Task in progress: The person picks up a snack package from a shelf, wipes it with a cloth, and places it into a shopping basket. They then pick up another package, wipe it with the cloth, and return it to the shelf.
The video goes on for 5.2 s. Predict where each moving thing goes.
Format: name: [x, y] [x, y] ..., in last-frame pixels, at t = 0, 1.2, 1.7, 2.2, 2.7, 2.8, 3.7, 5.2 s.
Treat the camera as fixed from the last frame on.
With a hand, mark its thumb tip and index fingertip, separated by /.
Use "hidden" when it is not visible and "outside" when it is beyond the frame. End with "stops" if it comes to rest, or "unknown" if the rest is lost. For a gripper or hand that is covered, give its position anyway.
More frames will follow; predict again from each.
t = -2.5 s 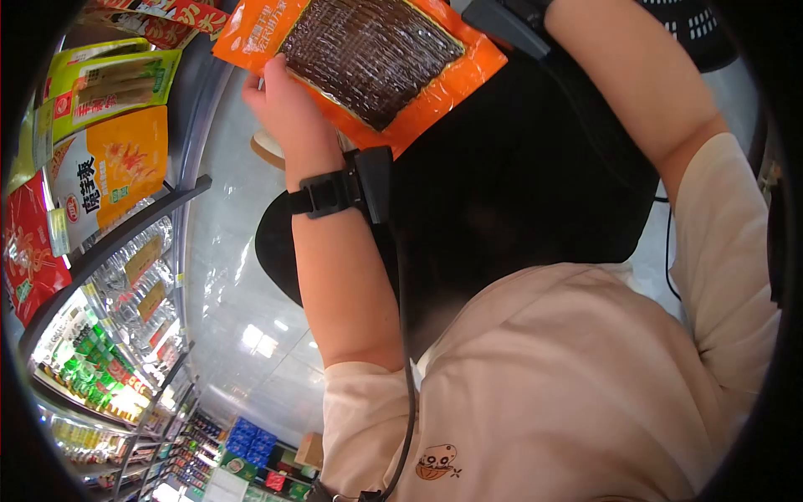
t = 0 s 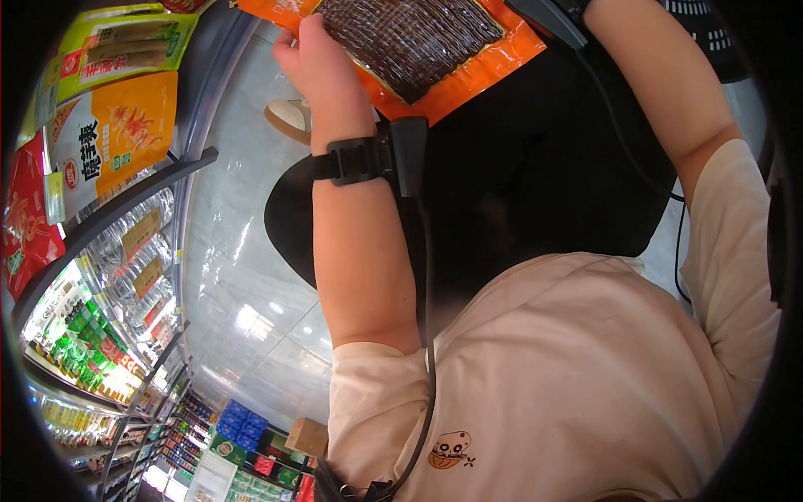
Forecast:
orange snack packages: hidden hidden hidden [413, 46] [397, 11] [397, 9] outside hidden

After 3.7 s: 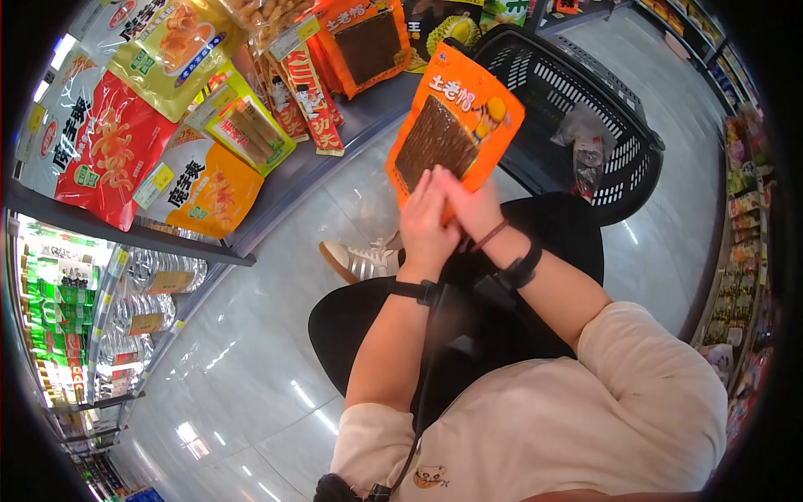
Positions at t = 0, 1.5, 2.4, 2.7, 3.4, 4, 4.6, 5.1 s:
orange snack packages: [452, 132] [391, 65] [394, 105] [400, 109] [419, 108] [407, 107] [396, 107] [383, 90]
left hand: [455, 199]/[446, 172] [376, 167]/[373, 163] [376, 172]/[375, 155] [383, 175]/[377, 157] [392, 174]/[378, 153] unknown
right hand: [440, 172]/[443, 162] [410, 46]/[405, 46] [446, 113]/[428, 84] [509, 74]/[455, 71] [493, 74]/[471, 62] [489, 64]/[455, 58] [439, 101]/[433, 82] [407, 55]/[399, 49]

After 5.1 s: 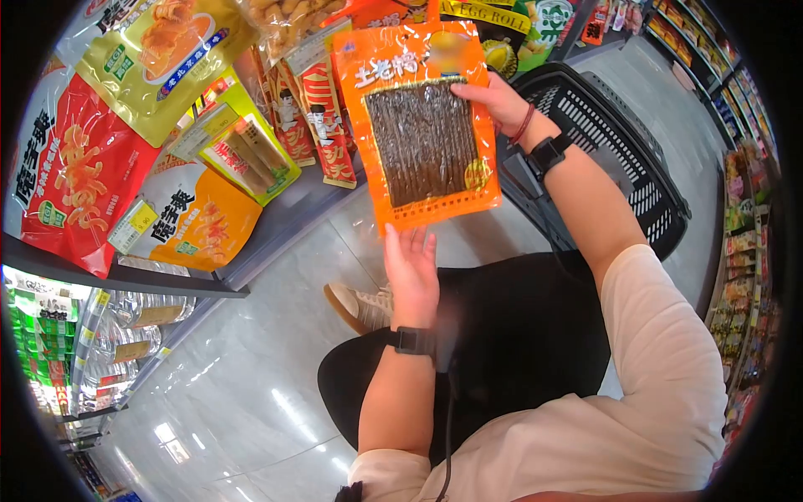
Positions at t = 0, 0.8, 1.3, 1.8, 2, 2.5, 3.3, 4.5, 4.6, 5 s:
orange snack packages: [418, 125] [442, 83] [444, 79] [447, 79] [450, 78] [434, 71] [466, 200] [438, 207] [438, 206] [447, 221]
right hand: [453, 88]/[441, 77] [463, 52]/[455, 44] [463, 51]/[455, 43] [465, 48]/[458, 42] [465, 47]/[459, 41] [459, 31]/[452, 30] [503, 137]/[486, 147] [460, 203]/[464, 198] [462, 198]/[467, 195] [465, 200]/[462, 190]

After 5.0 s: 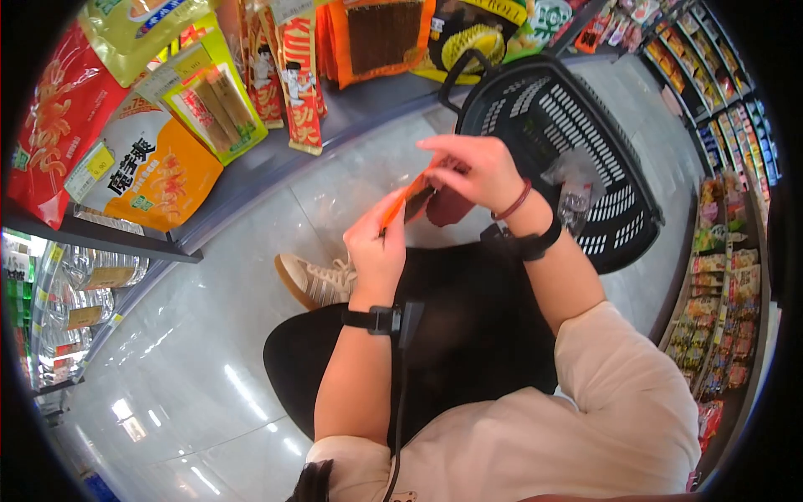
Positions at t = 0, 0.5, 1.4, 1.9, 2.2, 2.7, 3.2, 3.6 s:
orange snack packages: [412, 195] [420, 72] [383, 35] [387, 68] stops
pink cloth: [449, 203] [456, 83] [424, 51] [423, 137] [444, 374] [497, 441] [496, 448] [421, 275]
left hand: [397, 205]/[397, 191] [371, 193]/[360, 178] [401, 196]/[399, 188] [392, 192]/[391, 186] [392, 191]/[394, 185] [384, 199]/[384, 194] [455, 268]/[492, 253] [409, 235]/[404, 220]
right hand: [434, 170]/[432, 159] [447, 24]/[445, 20] outside [432, 86]/[432, 75] [481, 467]/[490, 465] outside [524, 400]/[508, 377] [564, 464]/[540, 446]

